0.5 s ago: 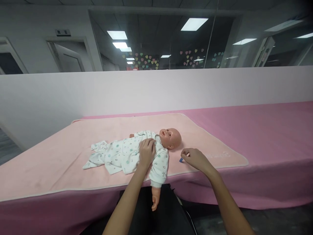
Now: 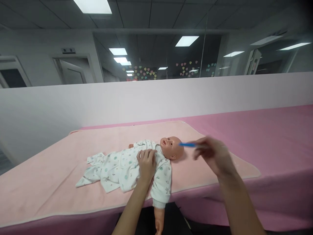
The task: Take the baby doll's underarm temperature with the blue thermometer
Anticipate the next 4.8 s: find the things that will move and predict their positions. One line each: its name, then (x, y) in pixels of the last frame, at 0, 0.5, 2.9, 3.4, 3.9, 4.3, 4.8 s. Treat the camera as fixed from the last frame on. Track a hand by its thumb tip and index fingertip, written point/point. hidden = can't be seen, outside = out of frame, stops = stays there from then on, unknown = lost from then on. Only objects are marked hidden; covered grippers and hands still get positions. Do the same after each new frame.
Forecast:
thermometer with blue tip: (198, 146) (163, 167) (181, 172) stops
left hand: (153, 155)/(157, 152) (153, 153)/(155, 151) (155, 154)/(157, 151) (152, 154)/(155, 152) (152, 153)/(154, 151) (144, 157)/(146, 155) (144, 159)/(145, 158)
right hand: (193, 142)/(180, 155) (162, 159)/(159, 168) unknown

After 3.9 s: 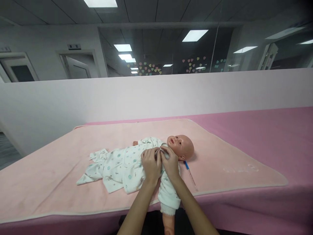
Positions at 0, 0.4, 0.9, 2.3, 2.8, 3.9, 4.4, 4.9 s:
thermometer with blue tip: (190, 174) (190, 174) (190, 174) (190, 174) (190, 174) (190, 174) (191, 174) (183, 153)
left hand: (159, 152)/(160, 150) (149, 156)/(152, 153) (149, 158)/(151, 157) (138, 165)/(141, 163) (138, 162)/(141, 161) (131, 155)/(136, 151) (162, 150)/(161, 152) (146, 129)/(147, 132)
right hand: (163, 152)/(160, 148) (168, 151)/(164, 148) (155, 159)/(149, 155) (156, 159)/(150, 157) (142, 163)/(140, 162) (189, 167)/(186, 164) (200, 182)/(197, 184) (192, 156)/(191, 155)

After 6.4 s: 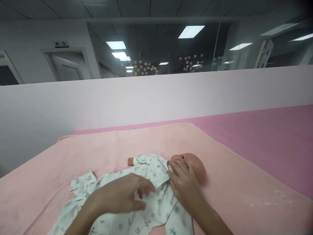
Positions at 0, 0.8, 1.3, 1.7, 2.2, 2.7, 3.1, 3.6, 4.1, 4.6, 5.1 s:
left hand: (143, 205)/(156, 196) (146, 157)/(143, 167) (145, 157)/(143, 165) (146, 157)/(144, 166) (146, 157)/(143, 167) (146, 157)/(143, 167) (145, 156)/(142, 167) (145, 156)/(142, 166) (145, 156)/(142, 166) (145, 156)/(142, 167) (149, 157)/(151, 156)
right hand: (175, 175)/(169, 177) (187, 149)/(180, 154) (192, 148)/(189, 150) (190, 150)/(185, 155) (194, 148)/(190, 150) (188, 149)/(183, 153) (189, 151)/(186, 157) (192, 148)/(186, 151) (189, 149)/(184, 153) (193, 147)/(187, 149) (190, 152)/(189, 157)

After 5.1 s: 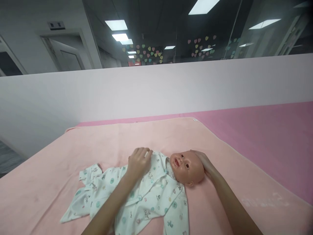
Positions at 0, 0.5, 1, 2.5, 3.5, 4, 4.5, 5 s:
white patterned baby onesie: (134, 194) (135, 193) (129, 196) (130, 201) (128, 197) stops
left hand: (150, 156)/(153, 154) (153, 154)/(153, 165) (146, 153)/(149, 152) (159, 165)/(162, 162) (158, 163)/(159, 159) (160, 169)/(164, 166) (162, 175)/(165, 169) (159, 172)/(164, 171)
right hand: (191, 151)/(189, 155) (199, 147)/(196, 147) (156, 164)/(154, 162) (227, 211)/(220, 204) (167, 176)/(161, 170) (165, 174)/(160, 168) (166, 174)/(164, 170) (166, 174)/(165, 171)

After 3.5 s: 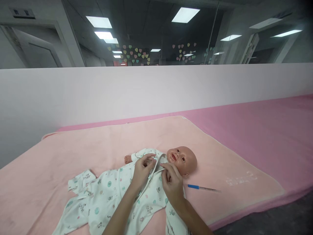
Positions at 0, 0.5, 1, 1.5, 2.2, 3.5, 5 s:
white patterned baby onesie: (130, 197) (130, 197) (130, 198) (129, 199) (129, 198) (136, 196) (134, 197)
left hand: (156, 160)/(156, 156) (159, 165)/(162, 162) (161, 170)/(163, 165) (158, 168)/(162, 167) (159, 174)/(160, 166) (143, 191)/(148, 179) (148, 187)/(150, 185)
right hand: (166, 170)/(160, 166) (164, 169)/(159, 164) (165, 169)/(162, 165) (165, 169)/(163, 166) (163, 171)/(161, 167) (155, 182)/(151, 182) (154, 183)/(150, 183)

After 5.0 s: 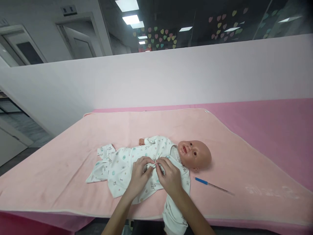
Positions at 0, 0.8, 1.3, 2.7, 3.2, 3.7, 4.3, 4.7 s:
left hand: (153, 166)/(155, 165) (128, 176)/(127, 183) (144, 175)/(145, 171) (144, 174)/(148, 171) (143, 175)/(147, 174) (141, 175)/(143, 175) (146, 172)/(149, 168) (145, 174)/(146, 173)
right hand: (159, 165)/(155, 163) (162, 164)/(157, 161) (150, 170)/(148, 168) (149, 171)/(149, 171) (149, 171)/(149, 172) (148, 171)/(149, 173) (151, 169)/(149, 171) (151, 168)/(150, 170)

